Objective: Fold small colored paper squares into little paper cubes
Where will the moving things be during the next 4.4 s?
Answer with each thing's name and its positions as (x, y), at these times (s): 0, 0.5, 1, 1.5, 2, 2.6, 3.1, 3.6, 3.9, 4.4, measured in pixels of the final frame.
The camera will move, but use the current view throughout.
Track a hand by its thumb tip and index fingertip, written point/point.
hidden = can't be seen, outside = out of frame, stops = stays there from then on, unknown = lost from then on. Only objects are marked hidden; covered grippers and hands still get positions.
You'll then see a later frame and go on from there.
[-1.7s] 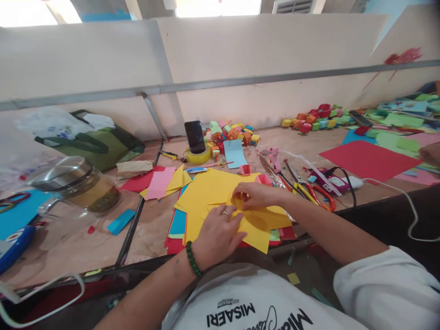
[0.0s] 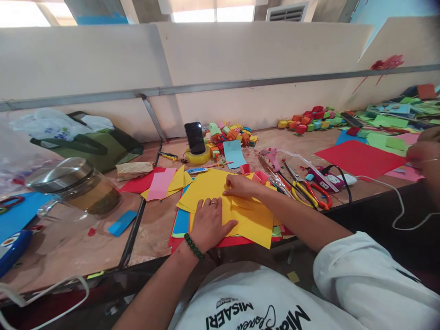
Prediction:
folded yellow paper square: (230, 211) (231, 209) (235, 210) (234, 212) (230, 210) (228, 209) (222, 211) (222, 212) (220, 210) (216, 195)
left hand: (236, 219)/(223, 202) (232, 208)/(230, 189) (234, 208)/(232, 192) (234, 207)/(232, 191) (223, 230)/(229, 195) (219, 205)/(217, 196) (216, 196)/(216, 192) (212, 188)/(214, 183) (207, 179)/(205, 177) (208, 179)/(207, 184)
right hand: (226, 190)/(228, 186) (240, 194)/(236, 196) (249, 203)/(249, 209) (260, 208)/(245, 206) (248, 209)/(239, 204) (239, 212)/(230, 190) (230, 203)/(224, 192) (225, 198)/(219, 198) (223, 190)/(220, 192) (223, 179)/(222, 175)

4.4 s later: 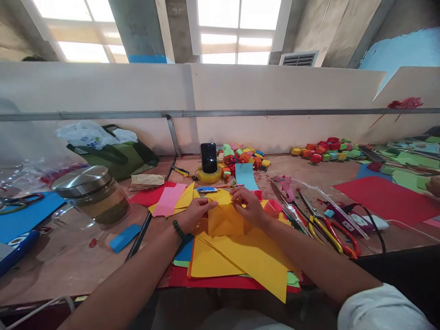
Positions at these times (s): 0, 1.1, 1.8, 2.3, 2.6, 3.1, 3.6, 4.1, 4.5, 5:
folded yellow paper square: (225, 220) (228, 207) (216, 209) (224, 222) (233, 227) (233, 210) (233, 210) (225, 218) (229, 223) (228, 225)
left hand: (219, 201)/(217, 206) (225, 208)/(224, 208) (219, 202)/(217, 198) (218, 206)/(213, 215) (230, 222)/(218, 223) (226, 207)/(217, 207) (229, 217)/(218, 215) (212, 213)/(218, 212) (217, 234)/(219, 239) (216, 237)/(219, 247)
right hand: (235, 203)/(234, 199) (233, 195)/(236, 189) (228, 204)/(230, 195) (231, 211)/(223, 197) (235, 212)/(225, 193) (235, 200)/(232, 189) (239, 193)/(236, 187) (229, 227)/(230, 221) (236, 221)/(238, 215) (234, 225)/(238, 223)

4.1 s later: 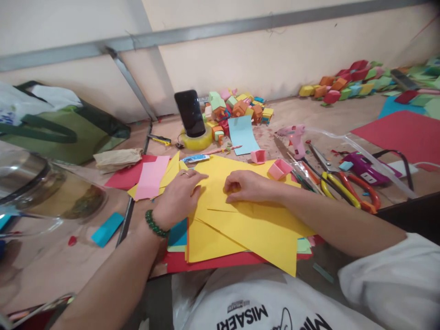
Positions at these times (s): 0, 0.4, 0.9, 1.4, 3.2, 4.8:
folded yellow paper square: (220, 191) (225, 197) (225, 198) (225, 199) (225, 199) hidden
left hand: (203, 189)/(211, 185) (212, 213)/(216, 215) (211, 216)/(217, 225) (204, 221)/(214, 230) (210, 225)/(222, 230) unknown
right hand: (227, 201)/(226, 193) (234, 194)/(235, 186) (231, 197)/(237, 193) (233, 196)/(237, 194) (236, 193)/(235, 190) (258, 210)/(256, 211)

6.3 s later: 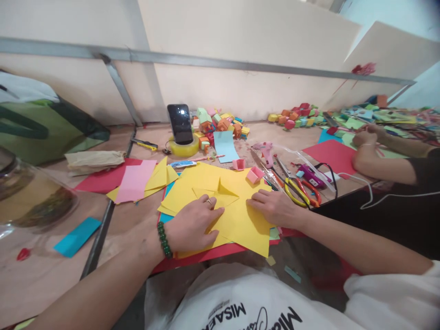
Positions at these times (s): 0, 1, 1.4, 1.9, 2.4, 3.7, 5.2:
folded yellow paper square: (216, 196) (213, 200) (213, 200) (217, 198) (215, 196) (199, 179) (201, 174)
left hand: (215, 231)/(219, 220) (202, 227)/(205, 228) (198, 230)/(201, 235) (210, 227)/(210, 223) (204, 210)/(214, 204) (201, 176)/(198, 177) (202, 178)/(199, 177)
right hand: (255, 203)/(244, 203) (246, 205)/(235, 208) (232, 215)/(223, 213) (238, 205)/(227, 199) (232, 197)/(223, 197) (209, 191)/(204, 192) (207, 176)/(204, 175)

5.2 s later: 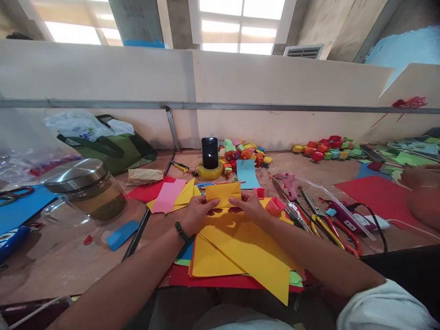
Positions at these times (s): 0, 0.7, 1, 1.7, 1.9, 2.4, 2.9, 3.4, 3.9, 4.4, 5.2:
folded yellow paper square: (223, 196) (225, 196) (225, 197) (225, 200) (224, 202) (223, 200) (223, 204) (228, 204) (229, 209) (229, 217) (229, 219)
left hand: (224, 200)/(221, 199) (223, 197)/(219, 202) (223, 199)/(219, 203) (222, 200)/(218, 200) (219, 198)/(214, 201) (217, 191)/(211, 201) (221, 201)/(210, 207) (229, 210)/(228, 211) (227, 209)/(221, 219) (221, 215)/(216, 226) (230, 217)/(219, 227)
right hand: (228, 199)/(226, 197) (231, 199)/(227, 197) (231, 199)/(227, 197) (232, 202)/(228, 198) (232, 205)/(226, 198) (235, 208)/(227, 202) (240, 207)/(228, 201) (229, 213)/(231, 216) (229, 220)/(234, 222) (229, 227)/(235, 230) (227, 229)/(232, 232)

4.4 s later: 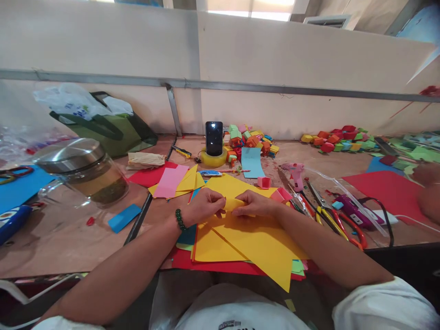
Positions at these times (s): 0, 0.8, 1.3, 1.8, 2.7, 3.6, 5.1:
folded yellow paper square: (232, 205) (232, 208) (233, 208) (232, 205) (229, 208) (229, 193) (234, 203)
left hand: (225, 203)/(219, 214) (234, 205)/(222, 214) (235, 206)/(221, 213) (234, 207)/(220, 214) (237, 216)/(224, 217) (233, 204)/(220, 205) (241, 212)/(237, 219)
right hand: (232, 215)/(238, 218) (231, 217)/(235, 220) (231, 218)/(236, 220) (230, 215)/(232, 220) (229, 216)/(234, 221) (234, 193)/(240, 199) (237, 184)/(240, 196)

